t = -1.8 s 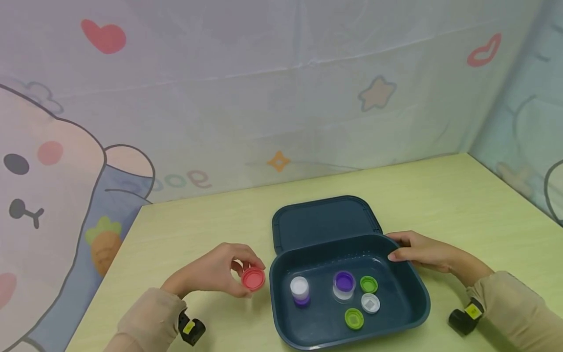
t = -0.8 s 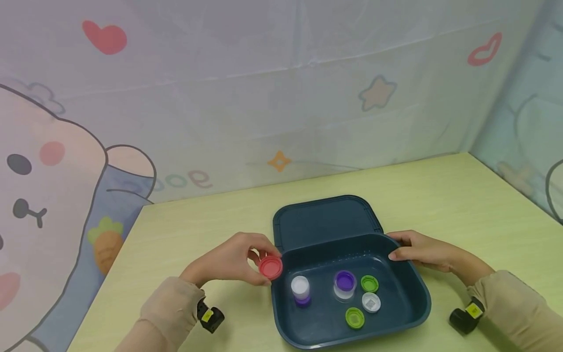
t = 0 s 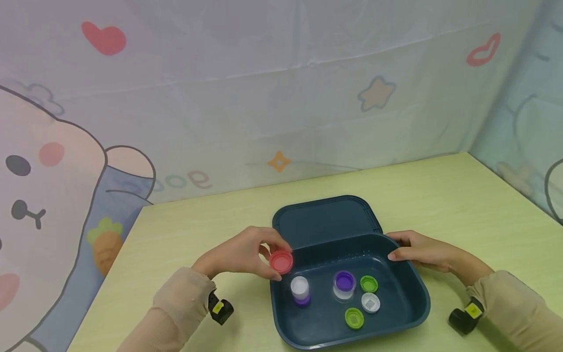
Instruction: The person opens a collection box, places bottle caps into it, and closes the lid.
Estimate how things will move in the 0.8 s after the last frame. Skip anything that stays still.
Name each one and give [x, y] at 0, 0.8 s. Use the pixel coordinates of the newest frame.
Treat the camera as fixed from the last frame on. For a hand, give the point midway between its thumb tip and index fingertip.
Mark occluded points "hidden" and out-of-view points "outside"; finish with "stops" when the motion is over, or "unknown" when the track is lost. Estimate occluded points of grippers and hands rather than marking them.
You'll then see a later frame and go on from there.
red bottle cap: [281, 262] [295, 257]
left hand: [285, 262] [297, 257]

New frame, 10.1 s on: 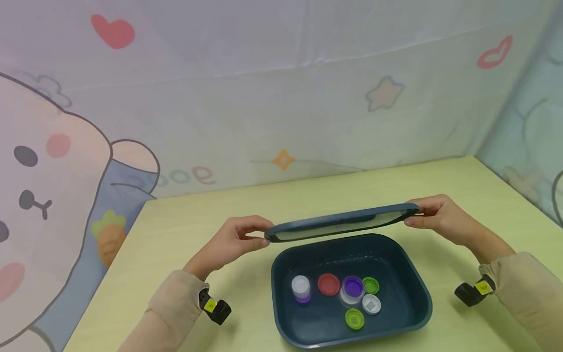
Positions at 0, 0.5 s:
dark blue box lid: [341, 222] [348, 257]
left hand: [272, 234] [273, 265]
right hand: [392, 216] [398, 239]

